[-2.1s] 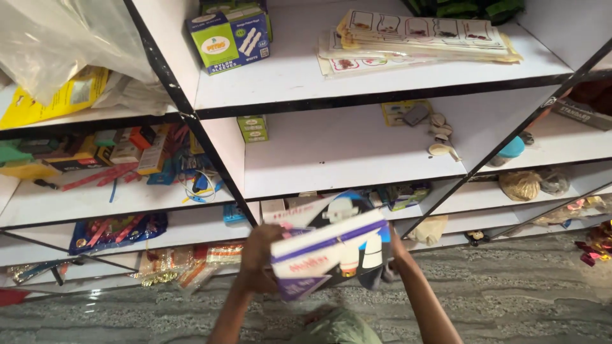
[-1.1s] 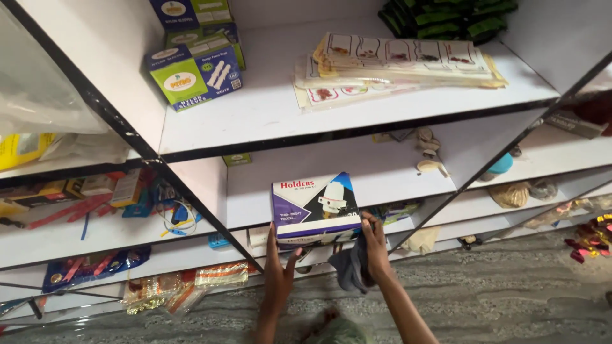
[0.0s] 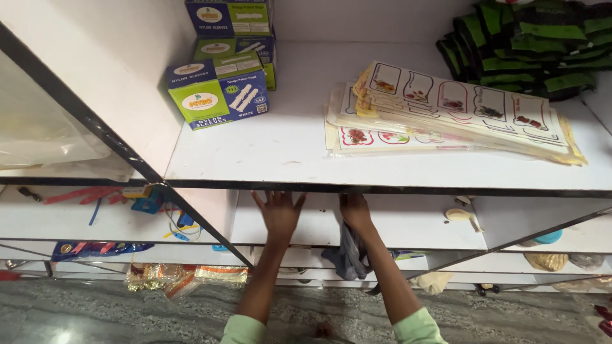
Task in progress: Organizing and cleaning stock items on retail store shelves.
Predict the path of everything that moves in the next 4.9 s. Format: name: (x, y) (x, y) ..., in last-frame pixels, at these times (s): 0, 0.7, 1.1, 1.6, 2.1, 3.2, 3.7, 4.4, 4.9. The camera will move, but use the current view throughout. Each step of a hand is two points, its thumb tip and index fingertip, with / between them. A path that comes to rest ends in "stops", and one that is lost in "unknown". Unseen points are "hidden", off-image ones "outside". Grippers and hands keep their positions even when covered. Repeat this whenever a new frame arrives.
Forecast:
dark grey cleaning cloth: (349, 253) (330, 258) (335, 325) (337, 321) (330, 337) (378, 343) outside (525, 286) (348, 218)
red and clear packet of white cable clips: hidden hidden hidden hidden hidden hidden hidden (381, 75) (309, 93)
left hand: (305, 195)/(287, 184) (311, 223)/(299, 197) (341, 301)/(340, 274) (341, 311)/(342, 300) (328, 317)/(330, 306) unknown
right hand: (341, 197)/(341, 193) (345, 229)/(351, 212) (349, 277)/(347, 261) (351, 290)/(351, 273) (351, 309)/(348, 300) (426, 338)/(420, 329) outside/(447, 341) outside (361, 90)/(358, 80)

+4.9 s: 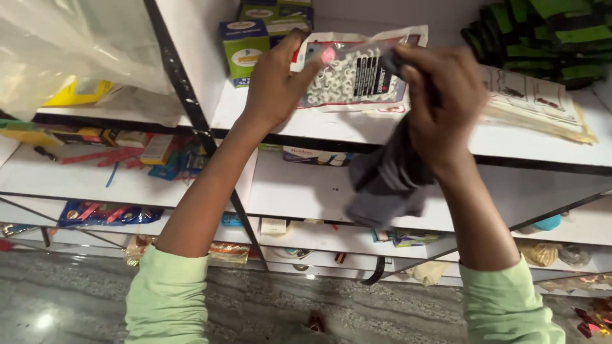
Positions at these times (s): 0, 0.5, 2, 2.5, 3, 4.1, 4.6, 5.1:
dark grey cleaning cloth: (387, 177) (361, 178) (445, 168) (446, 175) (429, 175) (413, 168) (410, 170) (430, 185)
red and clear packet of white cable clips: (356, 73) (355, 82) (350, 82) (343, 74) (341, 71) (336, 69) (335, 63) (367, 66)
left hand: (321, 53)/(311, 41) (313, 67)/(318, 48) (303, 61)/(303, 54) (293, 53)/(294, 53) (289, 48)/(289, 45) (285, 42)/(290, 50) (275, 35)/(264, 44) (350, 73)/(356, 48)
right hand: (412, 66)/(412, 56) (360, 74)/(357, 60) (348, 97)/(344, 86) (357, 88)/(364, 74) (326, 117)/(325, 108) (328, 78)/(329, 72) (383, 49)/(387, 45) (417, 37)/(417, 34)

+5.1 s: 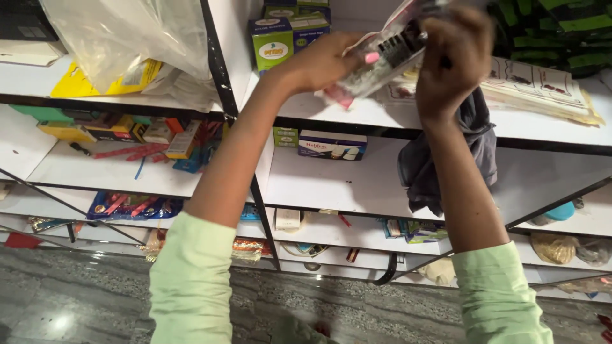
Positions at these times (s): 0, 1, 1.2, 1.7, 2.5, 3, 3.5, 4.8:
dark grey cleaning cloth: (445, 158) (472, 141) (472, 136) (467, 137) (468, 134) (469, 139) (460, 138) (456, 136)
red and clear packet of white cable clips: (384, 53) (405, 22) (412, 24) (416, 41) (405, 18) (402, 16) (379, 32) (391, 29)
left hand: (367, 60)/(372, 39) (369, 39)/(377, 20) (373, 48)/(387, 28) (379, 64)/(391, 44) (369, 42)/(376, 18) (364, 29)/(371, 8) (352, 43)/(361, 40) (353, 51)/(358, 38)
right hand: (431, 22)/(431, 17) (423, 25)/(420, 30) (418, 29)/(418, 28) (445, 14)/(446, 15) (407, 29)/(406, 31) (385, 59)/(380, 62) (385, 48)/(382, 48) (370, 66)/(364, 63)

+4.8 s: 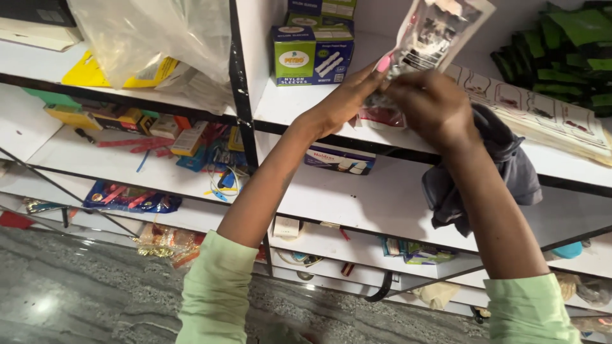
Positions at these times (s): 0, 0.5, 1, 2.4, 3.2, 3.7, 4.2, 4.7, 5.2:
dark grey cleaning cloth: (480, 170) (457, 174) (457, 178) (473, 174) (476, 173) (475, 173) (476, 172) (470, 173) (475, 169)
red and clear packet of white cable clips: (421, 53) (407, 60) (410, 56) (395, 49) (396, 57) (395, 58) (393, 60) (379, 75) (377, 76)
left hand: (380, 71)/(385, 57) (373, 66)/(376, 51) (384, 83)/(381, 53) (371, 72)/(377, 61) (375, 74)/(382, 64) (373, 77)/(381, 68) (374, 77)/(381, 70) (382, 88)/(377, 68) (380, 85)/(370, 58)
right hand: (397, 88)/(391, 85) (450, 51)/(454, 44) (447, 49)/(453, 42) (409, 78)/(411, 72) (407, 80)/(407, 73) (409, 79)/(409, 72) (398, 90)/(401, 81) (394, 95)/(395, 88) (396, 96)/(393, 88)

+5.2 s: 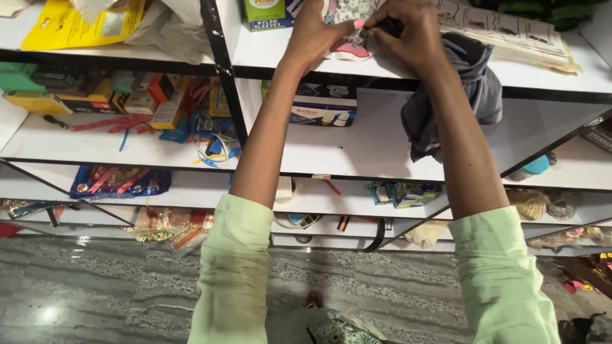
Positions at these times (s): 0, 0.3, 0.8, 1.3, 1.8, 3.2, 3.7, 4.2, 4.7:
dark grey cleaning cloth: (457, 96) (457, 95) (461, 92) (457, 94) (455, 93) (454, 100) (450, 93) (456, 90) (429, 104)
red and clear packet of white cable clips: (354, 14) (352, 9) outside outside outside outside outside outside outside
left hand: (358, 24)/outside (357, 20)/(353, 5) (350, 7)/(349, 3) (362, 31)/(352, 8) (360, 37)/(352, 9) (361, 41)/(356, 11) (361, 43)/(360, 13) (364, 42)/(362, 14) (360, 41)/(354, 3)
right hand: (375, 33)/(372, 24) (372, 35)/(371, 25) (376, 34)/(374, 19) (371, 37)/(374, 22) (376, 25)/(379, 13) (387, 17)/(384, 15) outside outside outside

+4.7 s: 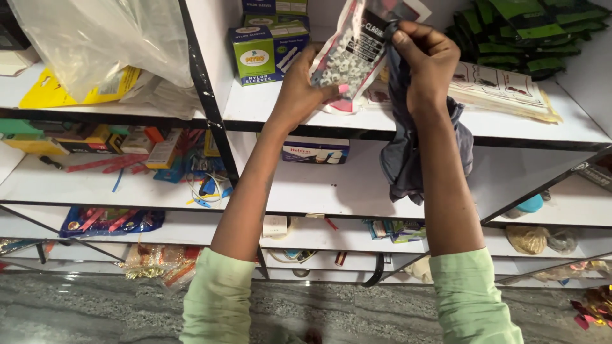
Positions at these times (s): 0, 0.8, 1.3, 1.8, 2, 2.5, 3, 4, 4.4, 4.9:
dark grey cleaning cloth: (411, 148) (416, 150) (423, 154) (424, 148) (429, 145) (423, 150) stops
red and clear packet of white cable clips: (361, 48) (387, 22) (370, 39) (361, 43) (367, 40) (364, 43) (347, 37) (345, 38) (362, 41) (371, 42)
left hand: (343, 90)/(336, 56) (370, 57)/(370, 2) (355, 66)/(355, 47) (353, 95)/(353, 57) (354, 95)/(357, 57) (354, 93)/(354, 57) (343, 77)/(341, 52) (335, 62)/(334, 45) (352, 88)/(352, 51) (347, 106)/(348, 45)
right hand: (397, 35)/(402, 24) (419, 33)/(419, 17) (401, 38)/(409, 25) (372, 59)/(367, 51) (374, 57)/(365, 53) (376, 53)/(370, 44) (363, 70)/(354, 64) (356, 92)/(346, 87) (359, 80)/(352, 74) (358, 80)/(347, 74)

